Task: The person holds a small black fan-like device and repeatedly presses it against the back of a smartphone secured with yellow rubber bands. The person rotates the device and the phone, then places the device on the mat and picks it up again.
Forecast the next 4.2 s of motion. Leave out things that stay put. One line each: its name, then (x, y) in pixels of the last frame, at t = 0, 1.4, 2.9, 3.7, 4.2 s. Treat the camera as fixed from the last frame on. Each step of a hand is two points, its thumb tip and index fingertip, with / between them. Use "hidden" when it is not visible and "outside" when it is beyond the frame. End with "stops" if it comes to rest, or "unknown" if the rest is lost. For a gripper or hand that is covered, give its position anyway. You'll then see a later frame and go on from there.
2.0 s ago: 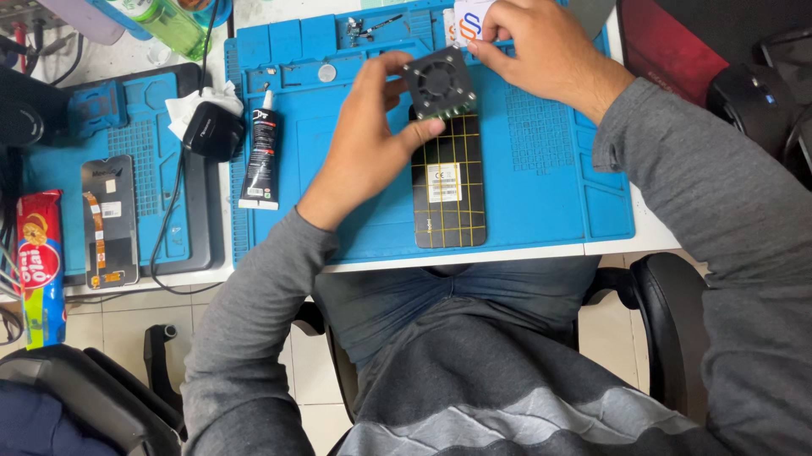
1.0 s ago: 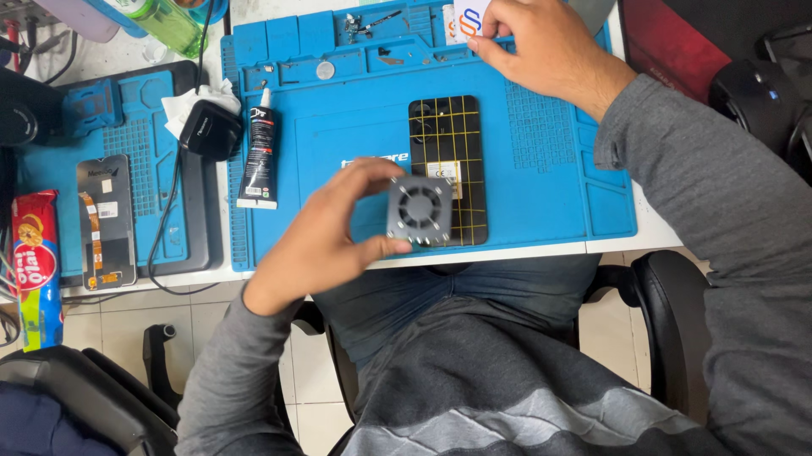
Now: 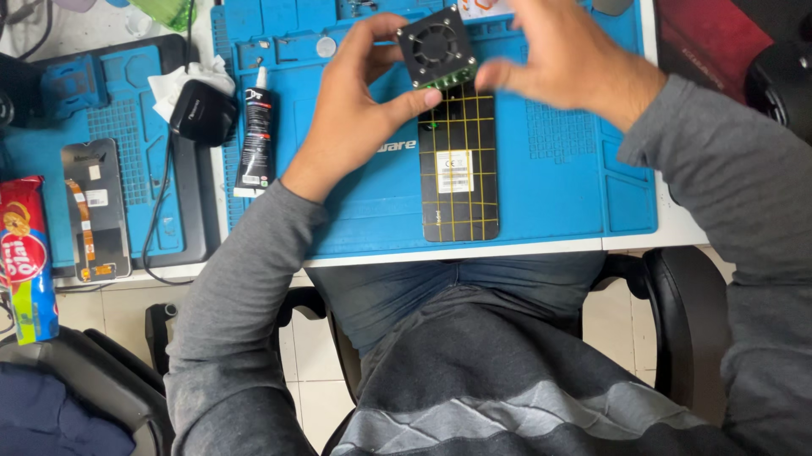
small black square fan device: (436, 49) (457, 90) (449, 141) (501, 28) (461, 206)
left hand: (435, 100)/(409, 28) (387, 46)/(403, 33) stops
right hand: (481, 85)/(479, 3) (466, 140)/(443, 54) (454, 184)/(415, 149) (488, 76)/(463, 44) (479, 248)/(433, 230)

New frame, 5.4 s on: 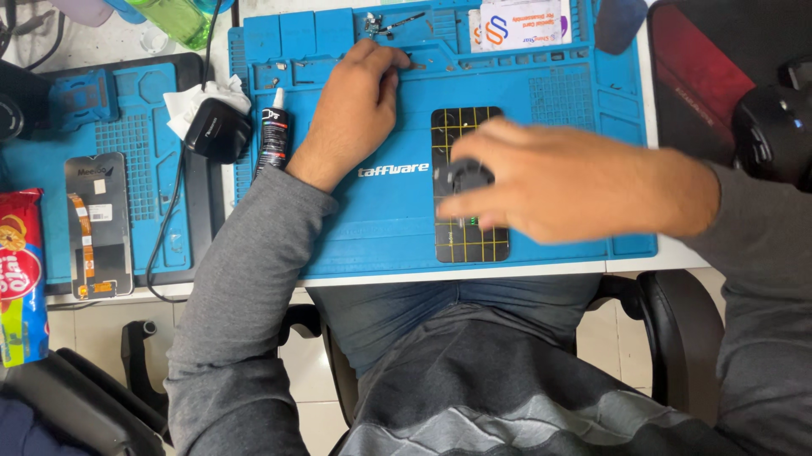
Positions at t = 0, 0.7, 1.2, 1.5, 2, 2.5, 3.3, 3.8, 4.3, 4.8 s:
small black square fan device: (467, 189) (477, 172) (484, 150) (516, 72) (481, 195) (511, 139) (531, 88) (487, 170) (519, 186) (503, 129)
right hand: (486, 230)/(442, 217) (483, 215)/(451, 189) (490, 196)/(456, 167) (511, 113)/(489, 75) (494, 233)/(454, 206) (503, 183)/(475, 142) (521, 129)/(503, 87) (489, 220)/(454, 186) (519, 224)/(488, 189) (502, 174)/(471, 136)

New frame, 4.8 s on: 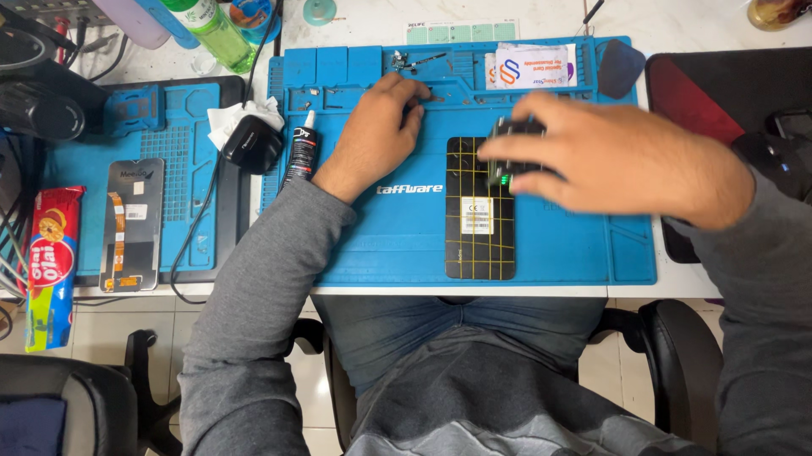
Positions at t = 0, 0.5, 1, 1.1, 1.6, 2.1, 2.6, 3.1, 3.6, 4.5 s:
small black square fan device: (518, 152) (503, 243) (519, 163) (511, 218) (520, 134) (500, 251) (513, 179) (509, 164) (499, 245) (497, 222)
right hand: (515, 192)/(487, 157) (527, 289)/(485, 265) (520, 211)/(486, 175) (527, 263)/(480, 232) (521, 177)/(487, 145) (521, 299)/(469, 268) (525, 222)/(477, 188) (519, 210)/(479, 174) (517, 292)/(473, 258) (509, 266)/(465, 236)

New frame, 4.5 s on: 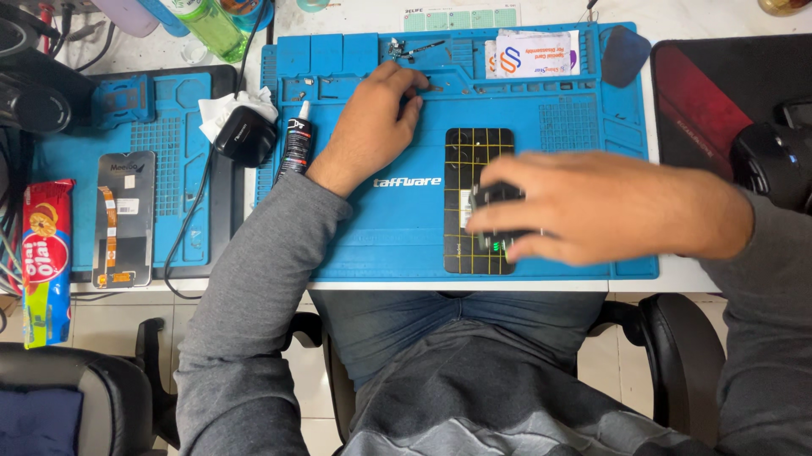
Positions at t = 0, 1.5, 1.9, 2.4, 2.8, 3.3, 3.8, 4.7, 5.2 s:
small black square fan device: (500, 215) (514, 231) (512, 145) (515, 215) (519, 126) (503, 232) (517, 100) (484, 209) (538, 148)
right hand: (511, 260)/(467, 230) (519, 274)/(475, 239) (513, 188)/(477, 149) (522, 254)/(484, 220) (515, 172)/(486, 144) (513, 279)/(475, 250) (508, 147)/(487, 112) (490, 254)/(464, 228) (536, 182)/(510, 152)

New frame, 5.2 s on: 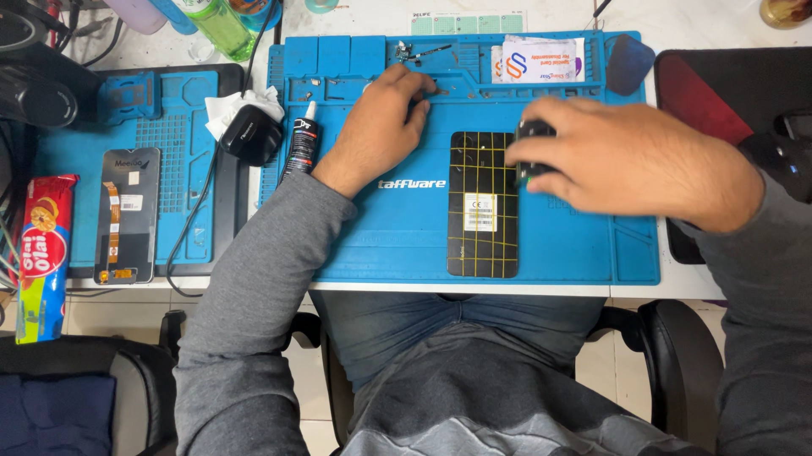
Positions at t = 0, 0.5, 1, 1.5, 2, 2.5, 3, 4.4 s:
small black square fan device: (538, 152) (514, 210) (498, 161) (527, 151) (531, 148) (510, 219) (495, 131) (538, 103)
right hand: (536, 186)/(511, 156) (526, 247)/(486, 215) (498, 199)/(474, 167) (523, 189)/(497, 149) (525, 188)/(502, 146) (516, 254)/(481, 217) (489, 171)/(466, 140) (527, 143)/(511, 110)

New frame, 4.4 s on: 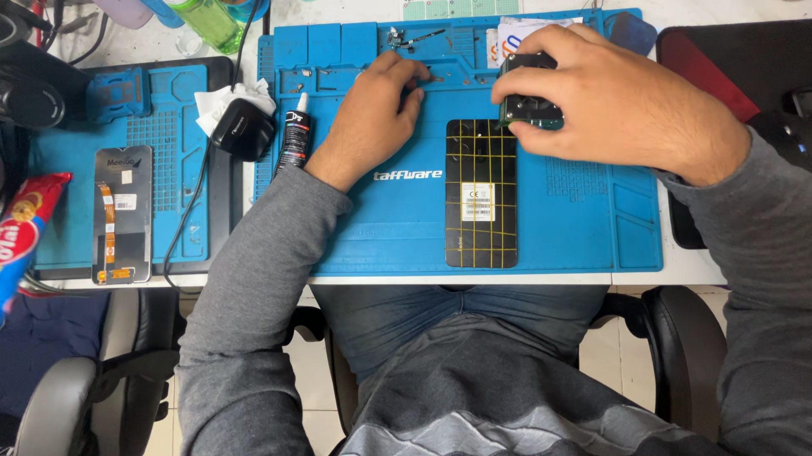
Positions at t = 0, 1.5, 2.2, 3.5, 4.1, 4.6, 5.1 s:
small black square fan device: (532, 91) (540, 138) (491, 122) (534, 131) (470, 227) (483, 110) (494, 114)
left hand: (418, 93)/(426, 78) (419, 96)/(428, 79) (419, 97)/(427, 79) (419, 99)/(428, 82) (420, 100)/(427, 83) (437, 111)/(446, 77) (475, 162)/(475, 83)
right hand: (521, 132)/(504, 99) (527, 173)/(510, 159) (484, 162)/(461, 129) (516, 172)/(503, 130) (460, 264)/(429, 200) (466, 151)/(475, 70) (485, 159)/(499, 75)

